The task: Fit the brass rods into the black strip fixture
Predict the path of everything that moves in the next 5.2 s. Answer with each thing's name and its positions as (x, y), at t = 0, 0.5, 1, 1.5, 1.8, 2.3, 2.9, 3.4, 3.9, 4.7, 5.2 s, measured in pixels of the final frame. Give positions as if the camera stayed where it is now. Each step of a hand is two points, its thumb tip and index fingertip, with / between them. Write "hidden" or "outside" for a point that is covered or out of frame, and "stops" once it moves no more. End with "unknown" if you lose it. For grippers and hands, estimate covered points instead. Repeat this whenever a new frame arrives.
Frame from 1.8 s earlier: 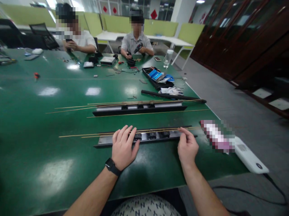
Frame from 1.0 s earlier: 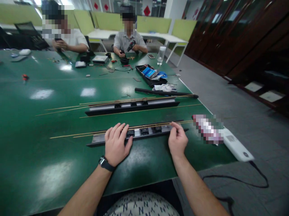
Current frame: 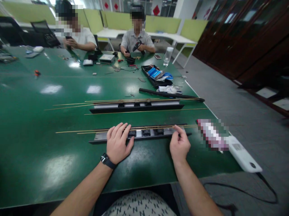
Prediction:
thin brass rod: (151, 128) (149, 128) (148, 129) (152, 128) (154, 127) (156, 127) (158, 127) (158, 126) (159, 127) (161, 127) (162, 127)
thin brass rod: (127, 128) (124, 129) (121, 128) (125, 129) (126, 129) stops

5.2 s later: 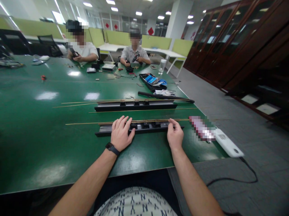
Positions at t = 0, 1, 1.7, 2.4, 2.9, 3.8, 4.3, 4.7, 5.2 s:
thin brass rod: (159, 121) (160, 121) (161, 121) (162, 121) (164, 121) (166, 121) (167, 121) (167, 121) (169, 121)
left hand: (133, 129)/(133, 118) (133, 128)/(132, 118) (133, 128)/(132, 118) (132, 128)/(133, 119) (133, 128)/(133, 119) (133, 128)/(133, 119) (134, 128)/(134, 119) (139, 127)/(137, 119) (138, 126)/(136, 119)

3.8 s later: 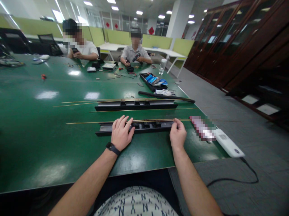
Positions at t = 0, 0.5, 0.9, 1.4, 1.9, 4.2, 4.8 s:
thin brass rod: (166, 121) (167, 121) (168, 121) (170, 120) (171, 120) (180, 120) (180, 120)
left hand: (133, 128)/(133, 118) (135, 128)/(134, 119) (139, 126)/(138, 118) stops
right hand: (175, 123)/(174, 119) (173, 122)/(173, 119) (173, 122)/(173, 119) (175, 122)/(175, 119) (177, 122)/(176, 119) (181, 118)/(185, 119) (180, 118)/(188, 118)

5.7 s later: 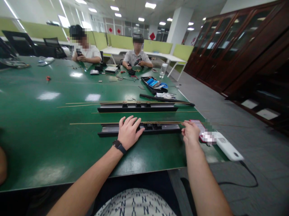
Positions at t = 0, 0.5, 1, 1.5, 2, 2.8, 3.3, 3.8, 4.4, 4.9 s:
thin brass rod: (184, 123) (188, 123) (193, 118) (199, 114) (158, 109) (145, 112) stops
left hand: (143, 128)/(142, 120) (150, 127)/(148, 124) (150, 127)/(148, 124) (151, 129)/(149, 121) (146, 131)/(146, 123) (143, 132)/(143, 126) (142, 133)/(144, 125) (142, 132)/(143, 125) (141, 132)/(143, 124) (140, 131)/(141, 123)

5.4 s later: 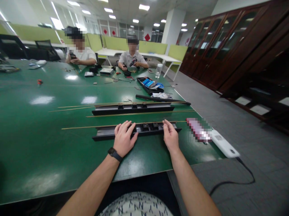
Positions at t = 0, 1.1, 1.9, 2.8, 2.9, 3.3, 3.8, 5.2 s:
left hand: (136, 132)/(136, 124) (134, 132)/(135, 126) (134, 132)/(135, 125) (135, 132)/(137, 126) (135, 132)/(137, 126) (136, 132)/(138, 126) (133, 132)/(136, 125) (129, 129)/(130, 126)
right hand: (165, 124)/(164, 120) (166, 125)/(164, 123) (169, 127)/(167, 124) stops

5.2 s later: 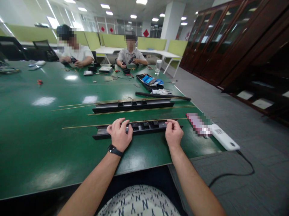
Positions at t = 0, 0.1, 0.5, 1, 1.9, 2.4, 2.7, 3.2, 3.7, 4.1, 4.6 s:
left hand: (129, 125)/(130, 122) (133, 126)/(132, 123) (137, 129)/(137, 125) (136, 128)/(137, 125) (139, 131)/(139, 125) (145, 136)/(148, 129) stops
right hand: (170, 122)/(168, 120) (170, 122)/(168, 120) (170, 122)/(168, 120) (170, 122)/(168, 120) (171, 122)/(168, 120) (171, 122)/(168, 120) (170, 122)/(168, 120) (158, 124)/(160, 123) (155, 125)/(158, 126) stops

